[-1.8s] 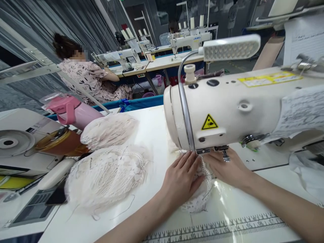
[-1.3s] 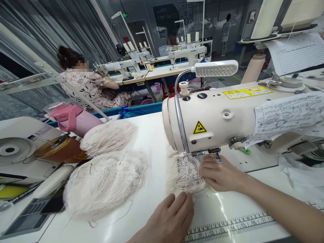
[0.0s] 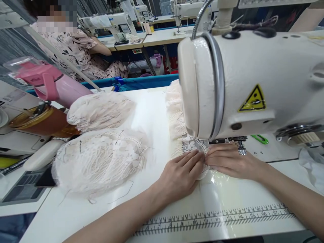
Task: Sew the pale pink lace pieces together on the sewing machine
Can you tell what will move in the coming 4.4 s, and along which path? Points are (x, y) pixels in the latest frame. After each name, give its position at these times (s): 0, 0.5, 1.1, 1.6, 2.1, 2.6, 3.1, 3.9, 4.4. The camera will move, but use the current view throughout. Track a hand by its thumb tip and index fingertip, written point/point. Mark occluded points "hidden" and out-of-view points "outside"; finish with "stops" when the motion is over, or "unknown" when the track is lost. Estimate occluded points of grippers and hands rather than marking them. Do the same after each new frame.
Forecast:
pale pink lace piece: (194, 151) (195, 151) (193, 151) (191, 148) (191, 146) (192, 146) (191, 145) (190, 142) (190, 142)
left hand: (199, 171)/(205, 165) (200, 169)/(209, 160) (197, 170)/(204, 165) (187, 163)/(197, 159) (191, 161)/(199, 149) (198, 162)/(204, 149) (197, 160)/(205, 150) (194, 161)/(202, 150) (193, 162)/(200, 147)
right hand: (213, 165)/(205, 164) (216, 156)/(211, 157) (214, 161)/(208, 161) (209, 159)/(200, 159) (211, 154)/(202, 153) (218, 153)/(203, 154) (215, 152)/(204, 154) (210, 154)/(203, 156) (209, 156)/(202, 158)

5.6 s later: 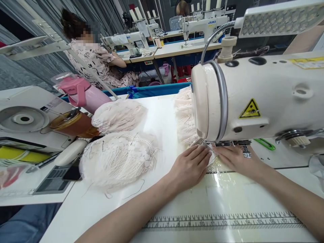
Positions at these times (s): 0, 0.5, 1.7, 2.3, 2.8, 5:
pale pink lace piece: (199, 145) (197, 144) (195, 141) (194, 140) (193, 138) hidden
pale pink lace piece: (119, 160) (119, 160) (119, 160) (119, 160) (119, 160) (203, 165)
left hand: (207, 165)/(213, 154) (199, 162)/(206, 154) (204, 159)/(208, 148) (203, 160)/(211, 151) (203, 160)/(206, 150) (212, 200)/(217, 194)
right hand: (223, 156)/(211, 157) (218, 156)/(208, 153) (223, 153)/(212, 152) (220, 155)/(207, 151) (213, 159)/(210, 150) (224, 153)/(215, 149)

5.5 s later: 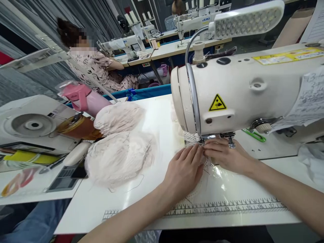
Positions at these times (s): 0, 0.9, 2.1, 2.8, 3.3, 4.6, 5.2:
pale pink lace piece: (193, 165) (194, 162) (193, 147) (189, 143) stops
left hand: (202, 163)/(203, 148) (202, 155)/(204, 144) (180, 164)/(185, 160) (192, 152)/(197, 155) (191, 159)/(203, 147) (197, 160)/(206, 148) (189, 156)/(200, 146)
right hand: (215, 150)/(206, 154) (214, 148)/(206, 150) (211, 156)/(204, 156) (210, 154)/(204, 155) unknown

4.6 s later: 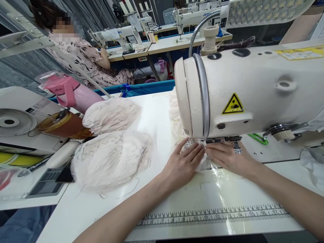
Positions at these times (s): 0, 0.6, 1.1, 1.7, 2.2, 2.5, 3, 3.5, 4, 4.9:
pale pink lace piece: (192, 148) (192, 148) (191, 145) (191, 143) (191, 142) (189, 142) (188, 141) (188, 146) (188, 147) (187, 144)
left hand: (197, 163)/(207, 151) (189, 159)/(201, 148) (197, 162)/(201, 147) (197, 162)/(204, 148) (198, 161)/(203, 147) (196, 158)/(201, 154) (192, 154)/(196, 152) (192, 160)/(194, 163) (195, 162)/(194, 165) (195, 166)/(201, 148)
right hand: (215, 150)/(208, 151) (210, 155)/(201, 155) (211, 154)/(204, 154) (213, 150)/(207, 147) (217, 150)/(205, 149) (212, 150)/(206, 147) (210, 153)/(203, 153) (206, 165)/(203, 164) (204, 167)/(201, 168) (206, 166)/(201, 170)

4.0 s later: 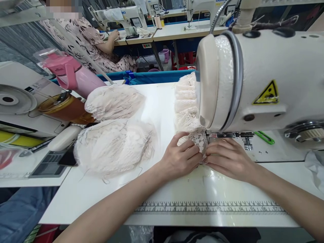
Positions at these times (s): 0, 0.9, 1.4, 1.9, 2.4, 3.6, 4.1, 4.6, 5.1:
pale pink lace piece: (193, 140) (192, 137) (192, 136) (193, 138) (195, 138) (192, 133) (191, 130) (190, 129) (190, 128)
left hand: (201, 155)/(199, 158) (199, 159)/(206, 142) (200, 159)/(207, 141) (199, 158)/(207, 141) (201, 160)/(208, 140) (197, 153)/(204, 143) (200, 153)/(208, 142) (201, 152)/(207, 140) (200, 151)/(206, 138)
right hand: (209, 161)/(206, 162) (210, 160)/(205, 163) (213, 158)/(206, 162) (215, 153)/(209, 156) (218, 149)/(217, 148) (215, 149)/(206, 147) (216, 141)/(206, 142) (219, 147)/(209, 139) (213, 148)/(208, 140)

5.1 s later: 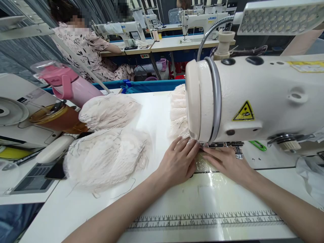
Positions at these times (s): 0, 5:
pale pink lace piece: (107, 158) (195, 172)
left hand: (195, 160)/(201, 146) (206, 165)/(206, 149)

